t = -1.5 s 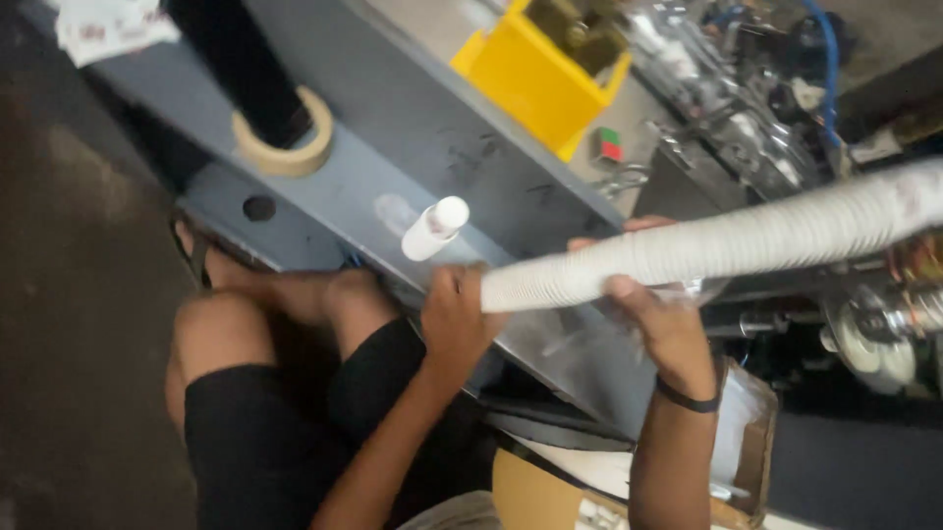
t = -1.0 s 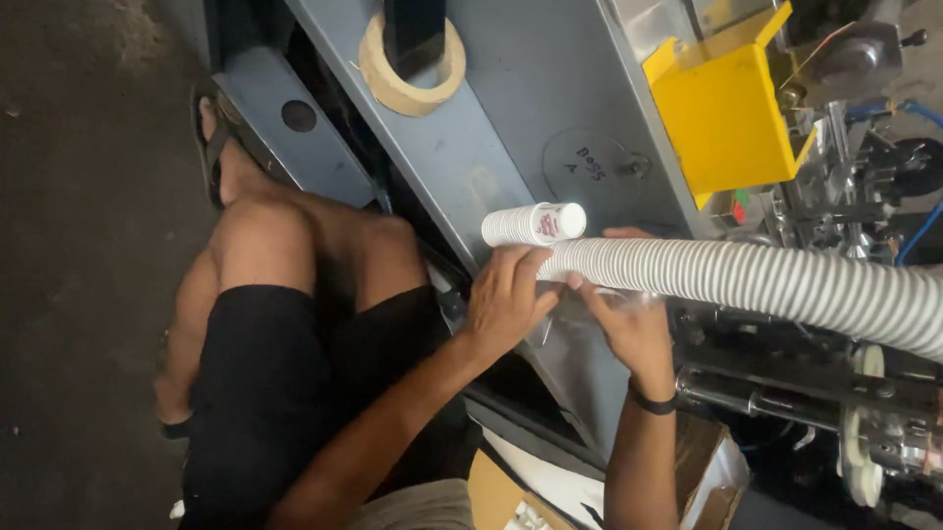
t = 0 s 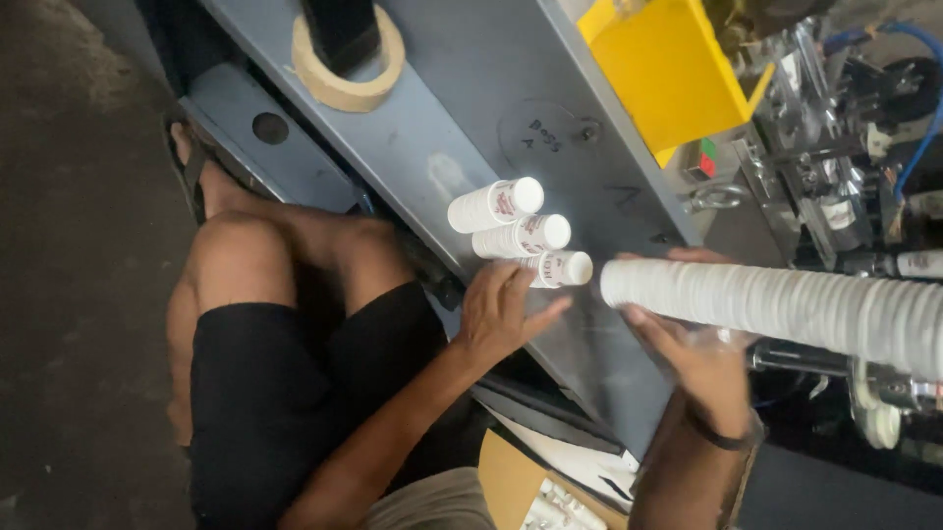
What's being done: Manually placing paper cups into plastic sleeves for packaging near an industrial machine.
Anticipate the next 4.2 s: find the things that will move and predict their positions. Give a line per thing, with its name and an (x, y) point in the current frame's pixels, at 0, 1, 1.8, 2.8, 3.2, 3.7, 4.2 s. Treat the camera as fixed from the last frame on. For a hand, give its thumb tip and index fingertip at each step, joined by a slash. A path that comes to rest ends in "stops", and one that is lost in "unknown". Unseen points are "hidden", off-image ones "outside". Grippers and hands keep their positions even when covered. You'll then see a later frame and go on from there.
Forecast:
long stack of white paper cups: (774, 305) (625, 336) (614, 328) (625, 336) (625, 336) (627, 327) (586, 439)
stack of white paper cups: (545, 271) (593, 282) stops
clear plastic sleeve: (685, 342) (673, 371) (682, 361) (494, 432) (566, 381) (647, 307) (594, 431)
left hand: (561, 302)/(531, 272) (600, 353)/(597, 323) (591, 348)/(588, 327) (485, 457)/(474, 453) (547, 426)/(541, 427) (623, 381)/(643, 368) (542, 434)/(533, 409)
right hand: (623, 313)/(667, 257) (633, 353)/(659, 320) (649, 302)/(676, 290) (507, 478)/(525, 452) (538, 458)/(531, 453) (670, 352)/(674, 337) (527, 521)/(532, 500)

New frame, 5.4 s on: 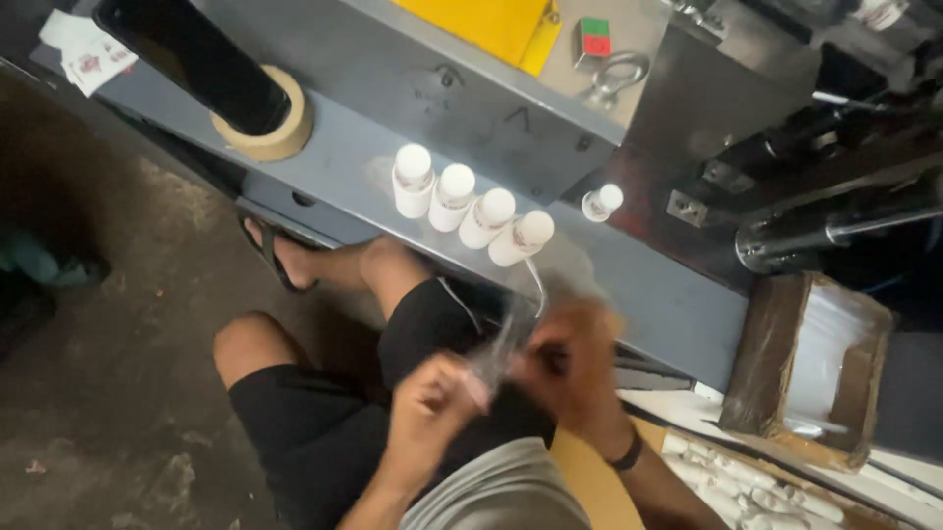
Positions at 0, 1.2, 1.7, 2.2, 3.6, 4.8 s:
stack of white paper cups: (520, 238) (522, 296) (469, 364) hidden hidden hidden
clear plastic sleeve: (508, 336) (530, 260) (456, 352) hidden hidden hidden
clear plastic sleeve: hidden hidden hidden hidden (414, 367) (335, 348)
left hand: (473, 392)/(464, 398) (479, 350)/(503, 324) (435, 374)/(445, 346) unknown
right hand: (507, 380)/(526, 350) (526, 341)/(530, 325) (493, 366)/(494, 336) (840, 345)/(849, 334) (514, 360)/(523, 361) (551, 322)/(545, 315)

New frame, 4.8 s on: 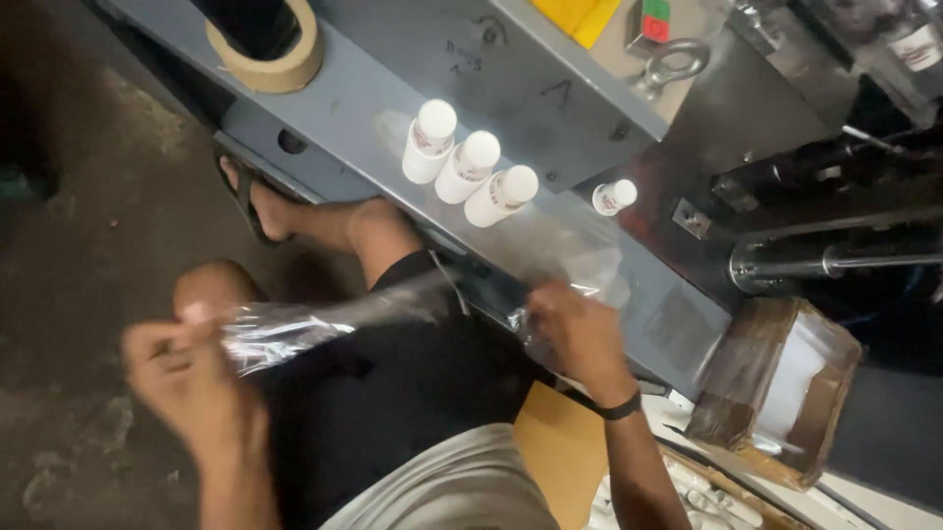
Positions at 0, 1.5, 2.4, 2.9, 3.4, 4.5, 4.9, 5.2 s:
stack of white paper cups: (501, 196) (493, 207) (441, 417) (398, 437) (394, 378) hidden hidden hidden
clear plastic sleeve: (317, 324) (506, 199) (466, 411) (408, 450) (404, 371) hidden hidden hidden
clear plastic sleeve: hidden hidden hidden hidden hidden (515, 339) (612, 286) (568, 285)
left hand: (218, 314)/(204, 338) (477, 256)/(501, 230) (449, 360)/(458, 331) (404, 351)/(403, 365) (389, 415)/(373, 363) (473, 437)/(472, 400) (566, 293)/(550, 302) (534, 304)/(525, 310)
right hand: (540, 316)/(536, 309) (534, 208)/(538, 193) (478, 334)/(471, 316) (428, 465)/(408, 428) (426, 370)/(438, 354) (477, 388)/(475, 306) (651, 261)/(653, 210) (678, 237)/(699, 210)

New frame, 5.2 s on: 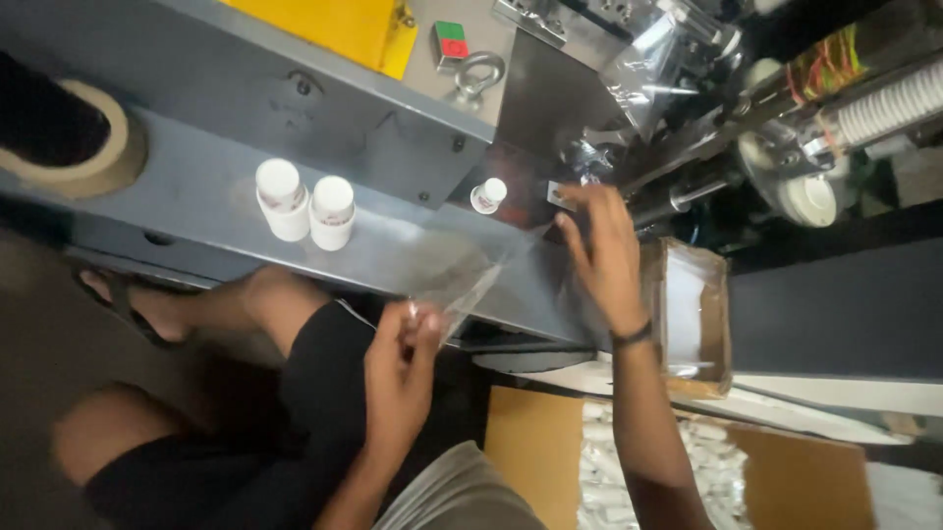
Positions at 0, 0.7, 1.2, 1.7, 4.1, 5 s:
stack of white paper cups: (333, 212) (333, 212) (353, 240) (389, 364) hidden hidden
clear plastic sleeve: (469, 291) (387, 359) (348, 204) (379, 348) hidden hidden
left hand: (441, 319)/(436, 327) (402, 365)/(392, 367) (332, 310)/(339, 274) (373, 391)/(378, 340) (246, 321)/(244, 301) (394, 333)/(414, 324)
right hand: (557, 219)/(566, 191) (399, 388)/(401, 373) (383, 262)/(379, 257) (385, 339)/(383, 328) (826, 228)/outside (497, 205)/(524, 188)

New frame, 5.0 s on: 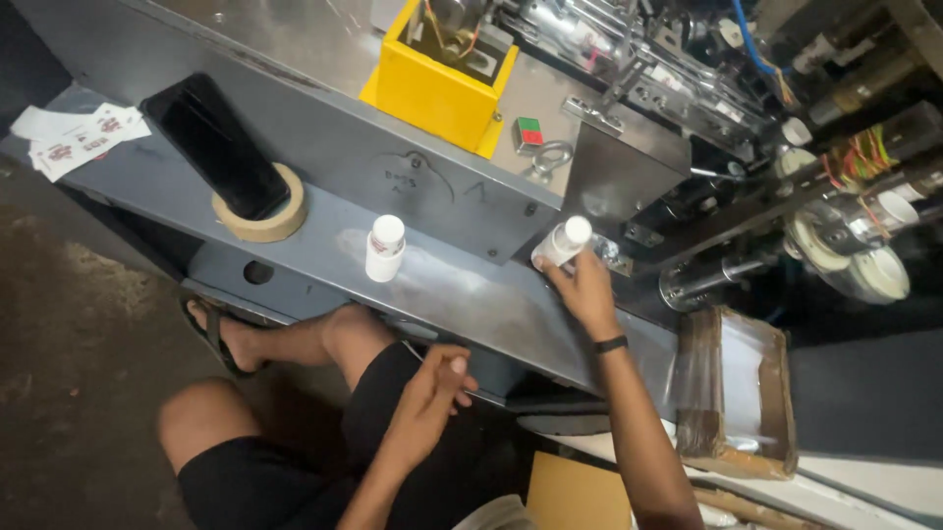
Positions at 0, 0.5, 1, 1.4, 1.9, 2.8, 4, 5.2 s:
short stack of white paper cups: hidden hidden (367, 347) (456, 317) (547, 264) stops
stack of white paper cups: (561, 244) (470, 328) (413, 271) (417, 269) (417, 269) (417, 269) (492, 382) hidden
clear plastic sleeve: (562, 285) (562, 285) (562, 285) (564, 288) (566, 291) (412, 406) (484, 384) hidden
left hand: (451, 360)/(466, 357) (384, 344)/(429, 334) (356, 363)/(342, 336) (369, 364)/(389, 331) (466, 373)/(461, 360) (397, 431)/(387, 449) (409, 395)/(404, 368) (490, 426)/(488, 412)
right hand: (542, 261)/(565, 248) (434, 367)/(439, 315) (382, 313)/(403, 265) (433, 333)/(458, 292) (551, 298)/(565, 282) (428, 426)/(433, 420) (415, 455)/(427, 443) (655, 389)/(664, 367)

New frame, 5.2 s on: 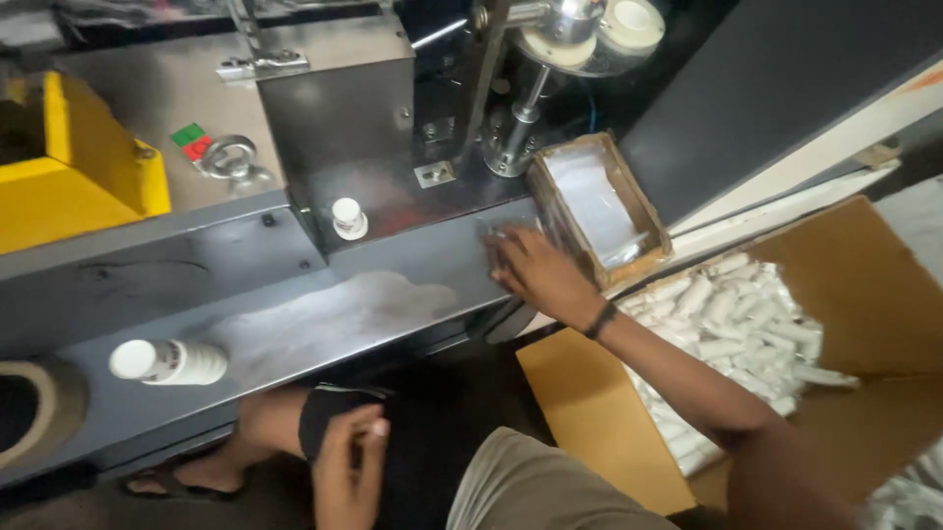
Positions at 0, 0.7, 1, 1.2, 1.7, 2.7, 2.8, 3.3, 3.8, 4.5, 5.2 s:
clear plastic sleeve: (508, 247) (498, 239) (512, 223) (590, 157) (569, 196) hidden hidden hidden hidden hidden hidden
left hand: (376, 425)/(372, 410) (360, 463)/(351, 450) (359, 472)/(356, 473) (327, 479)/(325, 496) (327, 474)/(332, 485) outside outside outside outside outside outside
right hand: (499, 275)/(496, 246) (525, 204)/(546, 162) (555, 194)/(571, 181) (623, 124)/(644, 112) (617, 180)/(612, 171) (408, 356)/(403, 322) (406, 350)/(417, 314) (415, 323)/(420, 311) (420, 323)/(421, 311) (411, 316)/(416, 307) (413, 322)/(419, 314)

